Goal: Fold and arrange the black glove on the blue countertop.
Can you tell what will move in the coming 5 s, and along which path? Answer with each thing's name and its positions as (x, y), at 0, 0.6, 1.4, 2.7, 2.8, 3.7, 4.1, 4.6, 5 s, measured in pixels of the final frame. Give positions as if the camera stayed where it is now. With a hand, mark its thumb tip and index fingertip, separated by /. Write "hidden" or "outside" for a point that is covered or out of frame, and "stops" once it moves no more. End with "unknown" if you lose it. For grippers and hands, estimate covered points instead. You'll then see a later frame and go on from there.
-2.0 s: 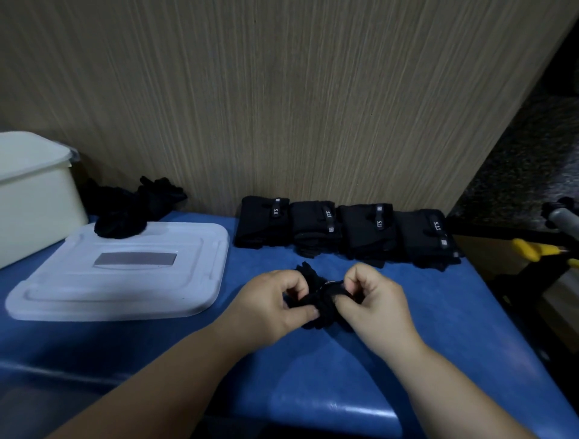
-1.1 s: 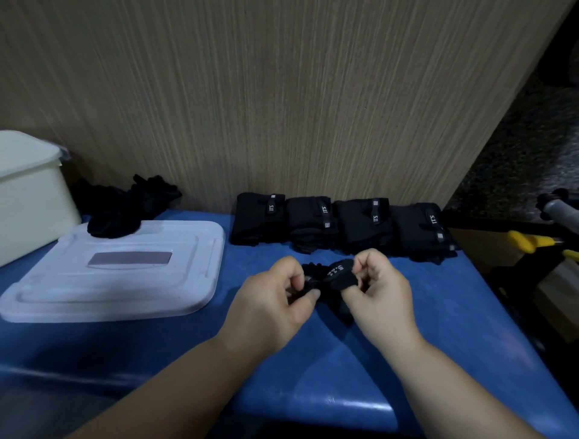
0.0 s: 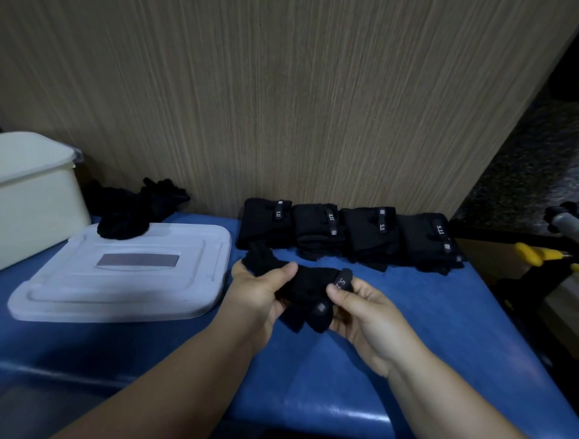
black fingerless glove: (303, 288) (327, 272) (307, 289) (322, 310) (322, 310) (359, 347) stops
black fingerless glove: (123, 225) (123, 225) (123, 225) (123, 225) (123, 225) (123, 225) (123, 225) (117, 229) (164, 246)
left hand: (294, 266)/(275, 251) (301, 265)/(294, 282) (284, 261)/(311, 270) (325, 323)/(321, 281) (323, 326)/(322, 283) (215, 249)/(211, 239) (133, 241)/(124, 237) (104, 248)/(102, 243) (140, 251)/(148, 234)
right hand: (319, 289)/(314, 281) (333, 287)/(347, 280) (322, 295)/(322, 282) (329, 308)/(327, 272) (330, 309)/(332, 274) (262, 276)/(256, 277) (155, 231)/(156, 230) (122, 227)/(130, 218) (168, 259)/(167, 247)

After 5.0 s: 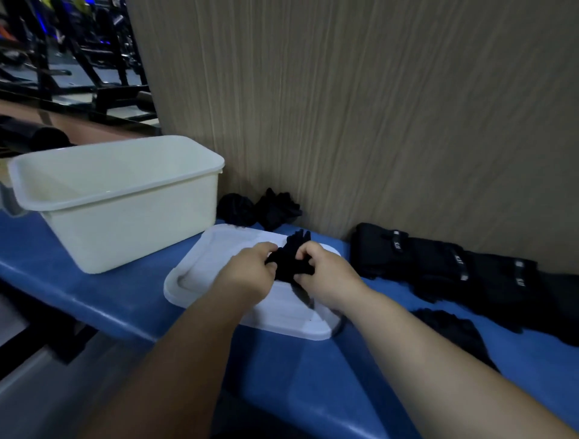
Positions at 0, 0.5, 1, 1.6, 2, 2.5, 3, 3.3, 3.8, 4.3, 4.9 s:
black fingerless glove: (290, 259) (394, 332) (458, 347) (461, 337) (466, 337) (483, 350) (466, 349) (490, 338) (448, 315) (463, 329) (479, 332)
left hand: (272, 260)/(276, 243) (378, 340)/(383, 330) (433, 359)/(454, 337) (437, 322)/(447, 323) (430, 326)/(455, 333) (442, 337)/(471, 346) (443, 331)/(466, 335) (501, 342)/(472, 343) (439, 302)/(441, 298) (443, 294)/(458, 299) (444, 311)/(422, 302)
right hand: (296, 273)/(297, 261) (407, 357)/(407, 338) (474, 357)/(489, 344) (478, 360)/(485, 338) (475, 350)/(502, 340) (486, 359)/(511, 359) (478, 349)/(499, 347) (511, 340)/(533, 341) (488, 362)/(506, 357) (513, 334)/(481, 333) (485, 353)/(514, 313)

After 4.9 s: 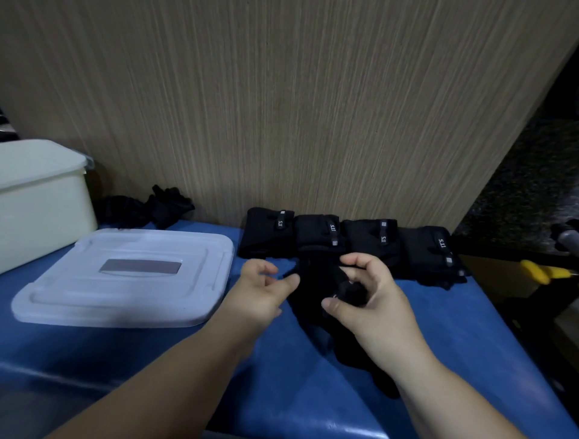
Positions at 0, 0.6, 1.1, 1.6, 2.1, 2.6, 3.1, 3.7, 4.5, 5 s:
black fingerless glove: (353, 351) (353, 351) (353, 351) (353, 351) (353, 351) (353, 351) (353, 351) (373, 323) (323, 294) (322, 286)
black fingerless glove: (324, 285) (292, 304) (294, 300) (298, 293) (296, 310) (304, 312) (311, 319) (317, 319) (297, 347) (297, 347)
left hand: (296, 273)/(282, 269) (284, 282)/(291, 286) (283, 277)/(293, 281) (277, 268)/(293, 261) (292, 291)/(277, 251) (303, 310)/(311, 286) (310, 320)/(320, 296) (325, 313)/(333, 300) (303, 302)/(296, 269) (311, 290)/(303, 261)
right hand: (322, 302)/(337, 261) (295, 326)/(294, 307) (322, 320)/(300, 304) (320, 285)/(331, 268) (302, 318)/(301, 296) (306, 333)/(307, 293) (395, 296)/(416, 317) (373, 301)/(373, 301) (339, 301)/(346, 297) (331, 290)/(341, 263)

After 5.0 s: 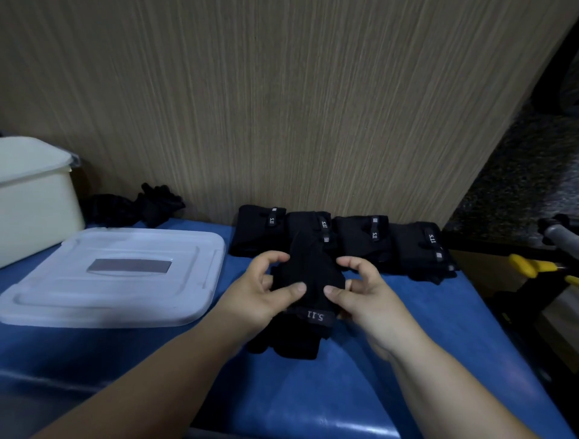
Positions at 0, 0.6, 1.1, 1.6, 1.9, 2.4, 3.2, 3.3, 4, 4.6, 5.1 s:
black fingerless glove: (310, 282) (294, 289) (292, 297) (294, 304) (293, 304) (298, 298) (310, 296) (310, 297) (306, 317) (319, 285) (404, 228)
black fingerless glove: (291, 341) (291, 341) (291, 341) (291, 341) (291, 341) (289, 337) (307, 305) (307, 306) (305, 324) (319, 288) (404, 229)
left hand: (302, 286)/(294, 258) (272, 287)/(271, 252) (274, 286)/(290, 260) (281, 303)/(295, 278) (277, 300)/(288, 276) (260, 318)/(299, 286) (289, 286)/(280, 296) (287, 283)/(279, 286) (284, 282)/(257, 293) (306, 263)/(291, 255) (382, 220)/(362, 198)
right hand: (322, 286)/(332, 259) (299, 294)/(307, 277) (300, 291)/(310, 299) (297, 316)/(295, 285) (303, 319)/(302, 289) (339, 332)/(313, 309) (317, 304)/(320, 282) (317, 301)/(321, 282) (309, 319)/(317, 305) (317, 282)/(327, 275) (409, 219)/(418, 215)

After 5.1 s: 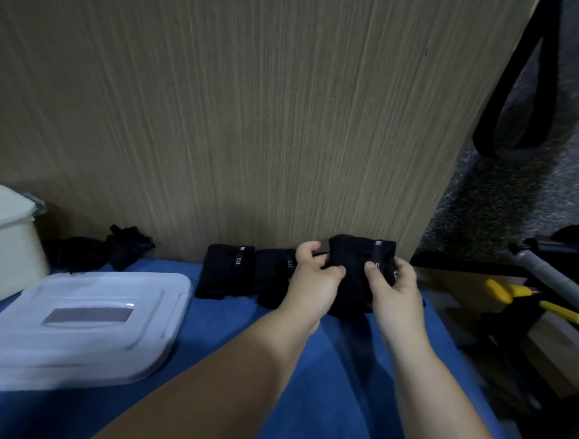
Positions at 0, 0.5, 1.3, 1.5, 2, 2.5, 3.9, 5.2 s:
black fingerless glove: (128, 246) (128, 246) (128, 246) (128, 246) (128, 246) (128, 246) (174, 267) (258, 382)
left hand: (340, 263)/(322, 240) (349, 259)/(349, 231) (358, 270)/(354, 251) (360, 272)/(354, 251) (317, 259)/(315, 249) (139, 264)/(136, 259) (164, 259)/(165, 263) (263, 343)/(263, 345)
right hand: (365, 261)/(376, 256) (373, 251)/(389, 242) (372, 263)/(373, 252) (373, 262)/(375, 250) (357, 247)/(356, 241) (183, 263)/(178, 256) (168, 278)/(169, 290) (270, 361)/(271, 348)

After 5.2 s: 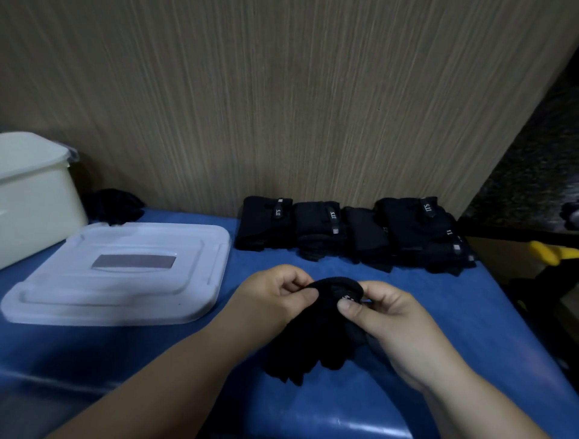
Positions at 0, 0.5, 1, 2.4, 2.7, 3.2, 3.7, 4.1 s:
black fingerless glove: (315, 328) (335, 339) (315, 343) (319, 339) (318, 336) (319, 311) (323, 309) (326, 317)
left hand: (319, 290)/(319, 291) (313, 284)/(320, 285) (300, 269)/(310, 271) (320, 303)/(329, 294) (316, 286)/(331, 292) (304, 268)/(302, 276) (313, 293)/(312, 303) (318, 308)/(313, 297)
right hand: (332, 305)/(331, 294) (341, 317)/(340, 300) (353, 302)/(331, 281) (370, 282)/(357, 276) (344, 312)/(333, 301) (353, 296)/(349, 290) (385, 320)/(348, 314) (349, 297)/(362, 305)

